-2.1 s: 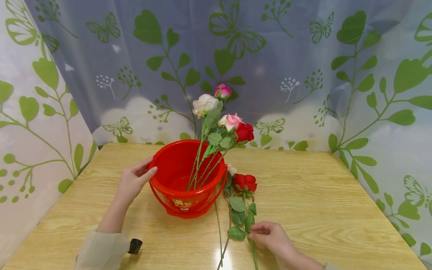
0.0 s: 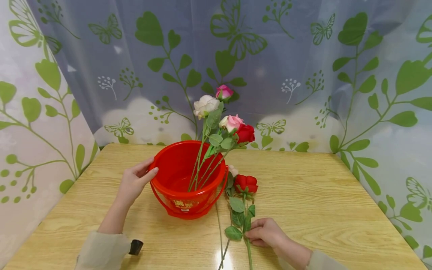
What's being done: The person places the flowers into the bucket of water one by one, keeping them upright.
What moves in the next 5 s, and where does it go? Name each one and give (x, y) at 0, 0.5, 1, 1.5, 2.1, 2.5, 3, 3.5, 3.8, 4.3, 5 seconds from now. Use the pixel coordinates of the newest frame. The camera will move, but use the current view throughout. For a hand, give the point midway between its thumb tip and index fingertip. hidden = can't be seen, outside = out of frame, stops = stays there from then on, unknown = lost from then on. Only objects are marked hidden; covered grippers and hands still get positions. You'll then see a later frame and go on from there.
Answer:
large red rose: (246, 187) (247, 185) (258, 173) (274, 148) (278, 115) (282, 89) (279, 58) (235, 78) (216, 91) (194, 105) (185, 121)
right hand: (245, 228) (245, 227) (251, 216) (259, 196) (259, 173) (251, 144) (232, 118) (203, 129) (198, 142) (192, 152) (185, 161)

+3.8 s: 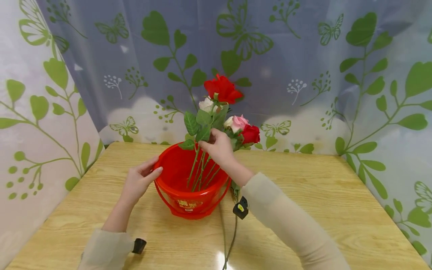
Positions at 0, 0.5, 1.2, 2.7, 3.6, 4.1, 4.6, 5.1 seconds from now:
large red rose: (221, 92) (200, 105) (190, 121) (195, 123) stops
right hand: (203, 142) (196, 152) (189, 161) (211, 172) (234, 187) (237, 196) (239, 203) (238, 207)

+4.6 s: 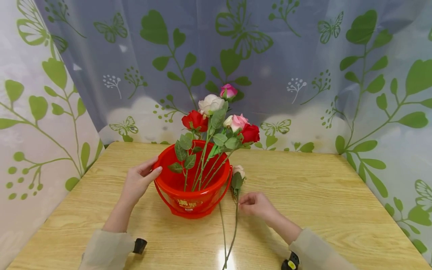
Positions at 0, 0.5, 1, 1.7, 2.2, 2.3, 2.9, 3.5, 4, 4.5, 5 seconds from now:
peach rose: (238, 173) (238, 173) (238, 173) (238, 173) (247, 166) (250, 164) (274, 152) (303, 131) (318, 90) (283, 73) (230, 92)
right hand: (239, 203) (238, 207) (234, 205) (234, 205) (240, 202) (242, 200) (255, 190) (266, 177) (266, 145) (241, 133) (218, 146)

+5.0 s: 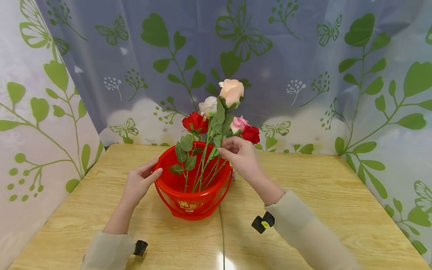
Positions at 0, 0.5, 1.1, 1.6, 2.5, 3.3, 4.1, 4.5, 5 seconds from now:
peach rose: (231, 94) (204, 108) (196, 119) (202, 116) stops
right hand: (219, 148) (205, 158) (201, 165) (202, 164) (218, 171) (236, 182) (231, 196) (225, 197) (221, 198)

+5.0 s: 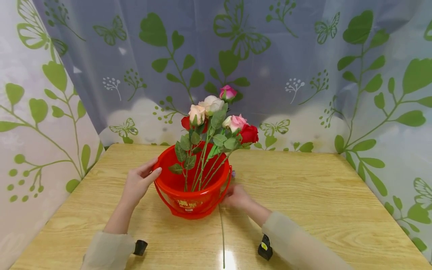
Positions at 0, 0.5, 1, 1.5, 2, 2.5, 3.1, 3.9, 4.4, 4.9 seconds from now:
purple iris: (234, 174) (234, 174) (234, 173) (237, 169) (245, 158) (261, 144) (276, 129) (263, 109) (296, 79) (327, 67)
right hand: (221, 197) (219, 199) (225, 202) (228, 198) (236, 192) (246, 183) (255, 175) (246, 166) (252, 143) (255, 125)

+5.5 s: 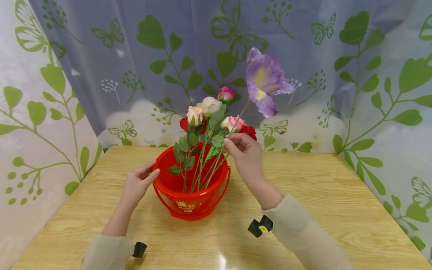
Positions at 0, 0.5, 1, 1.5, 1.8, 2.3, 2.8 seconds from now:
purple iris: (265, 83) (230, 98) (202, 108) (182, 117) (175, 118) (175, 118) (152, 129)
right hand: (225, 140) (209, 152) (197, 159) (188, 165) (185, 166) (184, 166) unknown

